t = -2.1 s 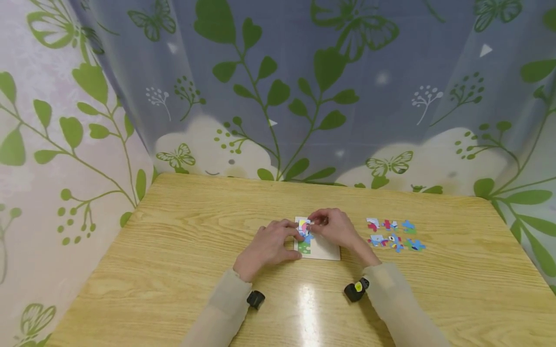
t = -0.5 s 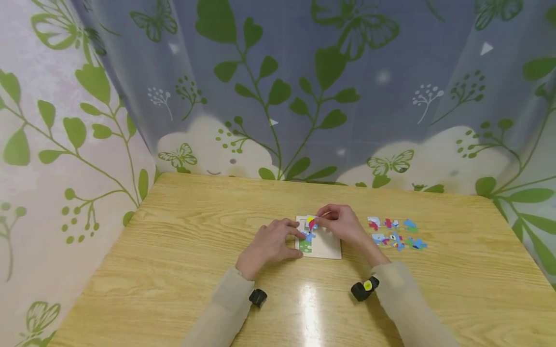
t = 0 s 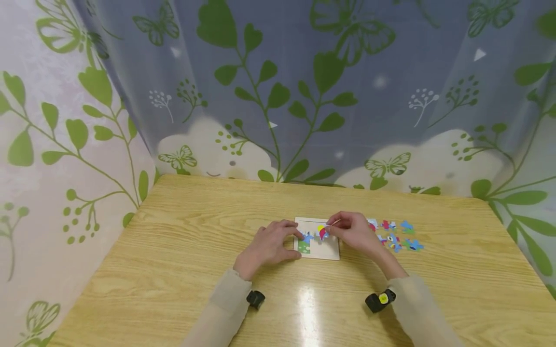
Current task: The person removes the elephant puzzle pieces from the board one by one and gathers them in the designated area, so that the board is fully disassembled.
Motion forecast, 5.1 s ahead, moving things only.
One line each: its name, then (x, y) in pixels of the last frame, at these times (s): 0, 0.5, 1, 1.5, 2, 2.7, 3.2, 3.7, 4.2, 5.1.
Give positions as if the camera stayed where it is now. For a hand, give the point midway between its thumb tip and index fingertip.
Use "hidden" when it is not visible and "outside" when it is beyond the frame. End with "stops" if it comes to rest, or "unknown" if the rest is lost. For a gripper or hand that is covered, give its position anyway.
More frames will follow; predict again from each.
yellow and red puzzle piece: (322, 231) (340, 239) (355, 250) (372, 257) (379, 259) stops
left hand: (301, 243) (301, 243) (301, 243) (298, 233) stops
right hand: (325, 225) (341, 233) (356, 241) (369, 249) (375, 251) (378, 247) (368, 240) (344, 233) (322, 231) (308, 233)

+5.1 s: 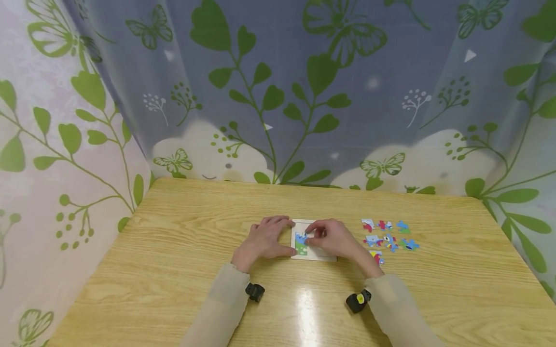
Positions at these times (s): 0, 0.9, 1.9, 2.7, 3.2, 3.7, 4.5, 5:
light blue puzzle piece: (301, 239) (301, 238) (301, 239) (305, 237) (325, 240) (347, 245) (378, 253) (391, 259)
right hand: (305, 235) (305, 235) (307, 233) (310, 230) (327, 234) (349, 239) (378, 245) (391, 251)

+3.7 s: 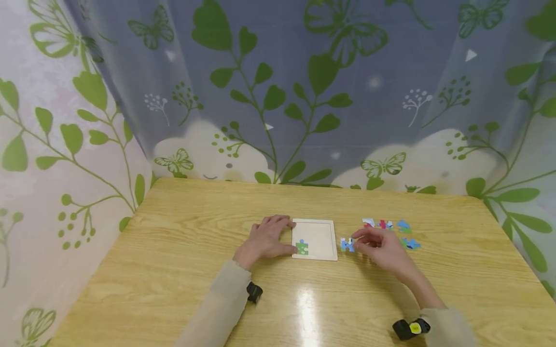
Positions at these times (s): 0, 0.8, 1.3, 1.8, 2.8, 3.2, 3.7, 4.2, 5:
light blue puzzle piece: (347, 245) (379, 252) (392, 259) (395, 260) hidden hidden (397, 261) stops
right hand: (350, 238) (379, 244) (392, 251) (394, 254) (362, 240) (342, 238) (319, 237) (309, 239) (302, 244)

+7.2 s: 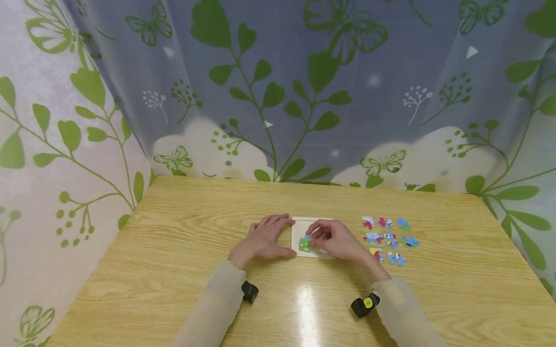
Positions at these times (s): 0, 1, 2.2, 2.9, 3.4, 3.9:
green puzzle piece: (306, 244) (337, 246) (387, 253) (417, 259) stops
right hand: (307, 237) (336, 237) (382, 240) (411, 247) stops

